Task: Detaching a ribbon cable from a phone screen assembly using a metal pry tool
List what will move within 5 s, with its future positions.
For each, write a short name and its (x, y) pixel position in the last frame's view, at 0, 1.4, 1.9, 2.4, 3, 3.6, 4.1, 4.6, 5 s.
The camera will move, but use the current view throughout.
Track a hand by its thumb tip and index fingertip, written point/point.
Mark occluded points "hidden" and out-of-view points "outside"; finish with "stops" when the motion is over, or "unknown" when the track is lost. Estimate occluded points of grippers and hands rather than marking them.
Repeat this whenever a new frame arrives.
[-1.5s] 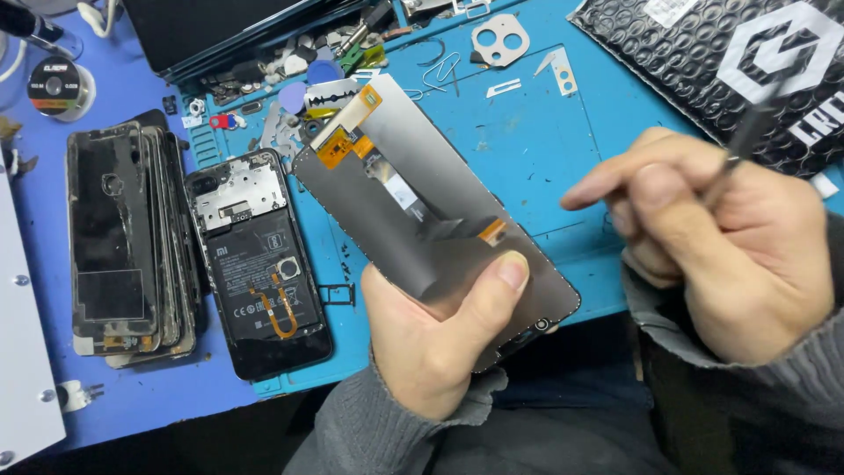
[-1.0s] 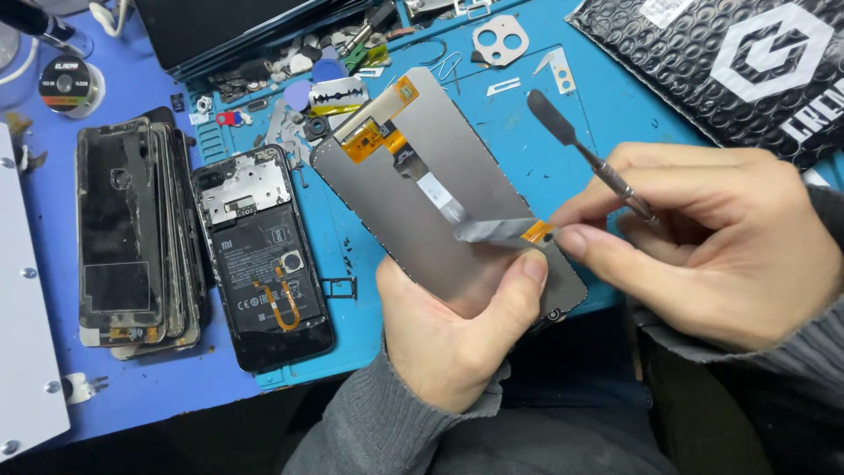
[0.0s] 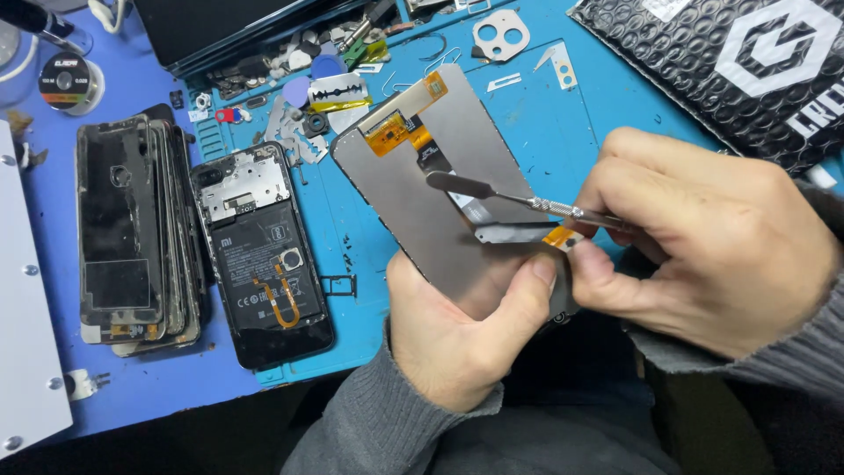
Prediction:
metal pry tool: (620, 226) (713, 149) (761, 102) (687, 205) (658, 237) (669, 211) (661, 266) (625, 266) (671, 248)
right hand: (575, 233)/(598, 235) (680, 171)/(665, 195) (726, 132)/(709, 156) (610, 197)/(667, 239) (562, 256)/(586, 263) (624, 210)/(633, 224) (594, 248)/(568, 231) (575, 266)/(580, 233) (594, 251)/(573, 215)

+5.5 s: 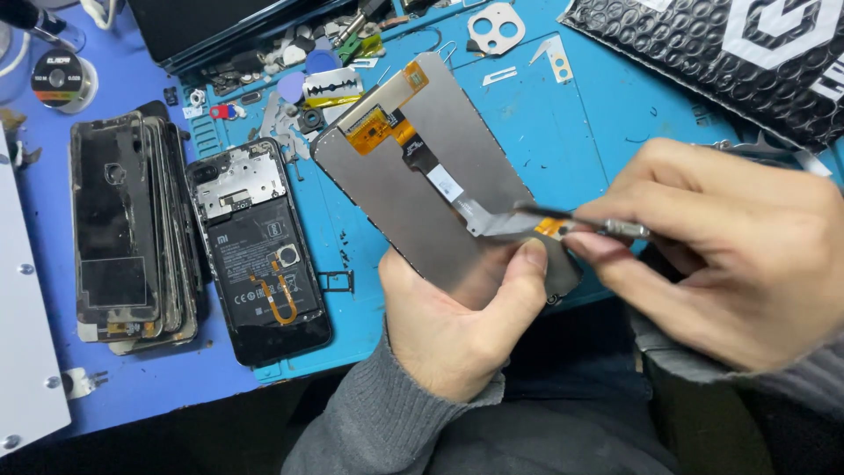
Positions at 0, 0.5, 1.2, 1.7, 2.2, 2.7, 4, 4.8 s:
phone screen assembly with ribbon cable: (446, 197) (449, 196) (470, 221) (452, 220) (422, 199) (437, 191) (441, 191) (436, 186)
metal pry tool: (649, 234) (643, 223) (617, 237) outside (807, 195) (720, 135) (714, 164) (731, 160)
left hand: (534, 241)/(525, 214) (540, 244)/(541, 215) (542, 248)/(548, 231) (518, 247)/(516, 232) (501, 229)/(499, 199) (519, 233)/(512, 208) (529, 239)/(522, 203) (520, 228)/(517, 194)
right hand: (570, 236)/(568, 218) (573, 233)/(592, 251) (589, 251)/(597, 245) (819, 128)/(712, 172) (717, 204)/(732, 187) (666, 146)/(674, 124) (674, 151)/(658, 158) (697, 149)/(692, 139)

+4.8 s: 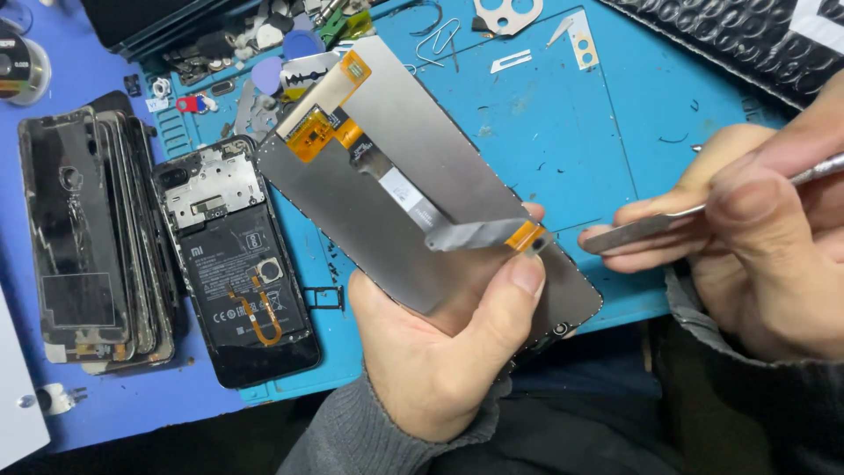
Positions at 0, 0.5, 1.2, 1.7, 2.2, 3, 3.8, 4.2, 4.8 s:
phone screen assembly with ribbon cable: (427, 207) (421, 207) (417, 209) (416, 209) (424, 214) (413, 210) (422, 217) (426, 213) (446, 231)
metal pry tool: (794, 181) (785, 254) (772, 271) (786, 263) (776, 269) hidden (663, 264) (658, 257) (734, 249)
left hand: (529, 264)/(526, 216) (511, 264)/(512, 209) (513, 259)/(508, 211) (515, 258)/(512, 214) (520, 260)/(516, 220) (518, 261)/(505, 223) (537, 271)/(536, 257) (540, 272)/(543, 248) (535, 291)/(528, 245)
right hand: (752, 166)/(742, 149) (735, 228)/(645, 230) (713, 263)/(636, 237) (735, 231)/(616, 239) (714, 234)/(643, 247) (823, 165)/(717, 191) (597, 237)/(606, 254) (619, 242)/(609, 264) (646, 237)/(676, 284)

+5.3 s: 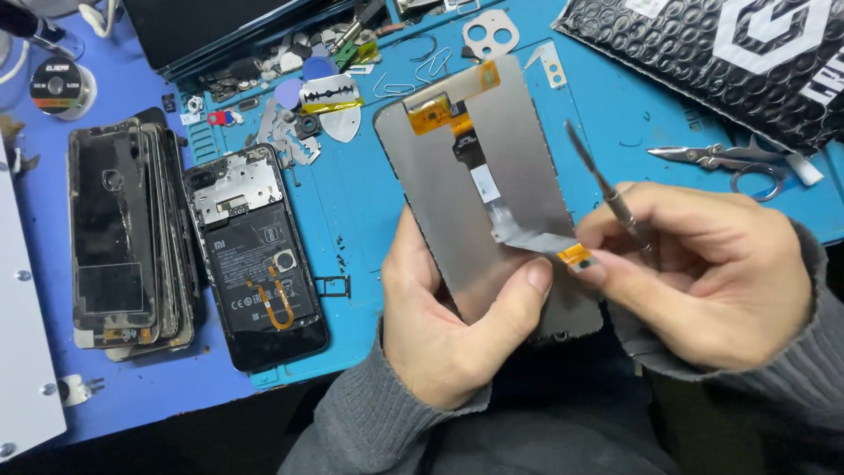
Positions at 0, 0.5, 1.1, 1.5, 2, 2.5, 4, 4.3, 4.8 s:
phone screen assembly with ribbon cable: (487, 205) (485, 256) (489, 244) (486, 238) (487, 242) (486, 240) (499, 266) stops
metal pry tool: (637, 234) (714, 167) (731, 155) (735, 207) (725, 229) (730, 233) (765, 218) (756, 224) (756, 221)
left hand: (537, 268)/(497, 199) (514, 236)/(504, 212) (518, 219)/(504, 197) (517, 214)/(506, 204) (516, 220)/(504, 201) (518, 213)/(503, 197) (518, 236)/(462, 208) (522, 229)/(490, 207) (519, 241)/(463, 215)
right hand: (576, 263)/(585, 255) (734, 143)/(673, 151) (694, 162)/(701, 144) (673, 181)/(681, 200) (689, 221)/(683, 215) (678, 230)/(691, 216) (655, 213)/(690, 215) (643, 215)/(681, 220) (649, 220)/(687, 215)

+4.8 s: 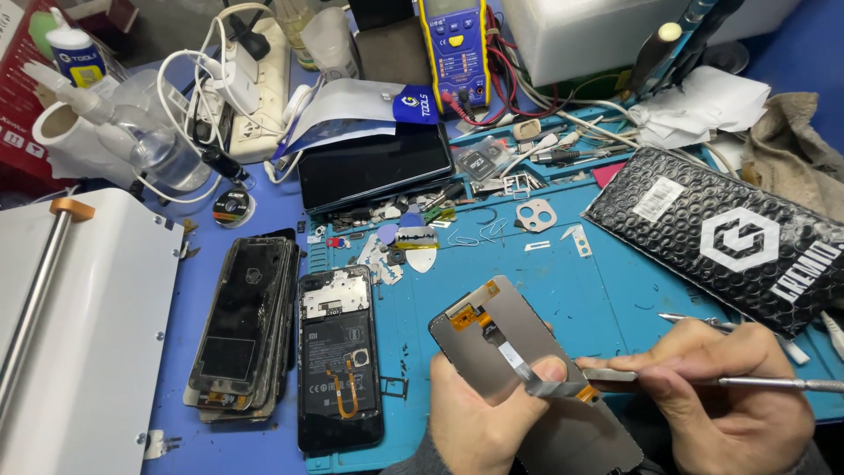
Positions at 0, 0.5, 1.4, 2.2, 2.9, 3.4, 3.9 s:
phone screen assembly with ribbon cable: (534, 388) (534, 387) (529, 387) (535, 365) stops
left hand: (554, 370)/(508, 341) (553, 363)/(533, 342) (557, 364)/(550, 349) (560, 352)/(546, 329) stops
right hand: (651, 369)/(678, 370) (650, 368)/(678, 373) (637, 376)/(678, 375) (655, 348)/(674, 358) (638, 350)/(628, 352) (660, 350)/(659, 367) (643, 344)/(627, 365)

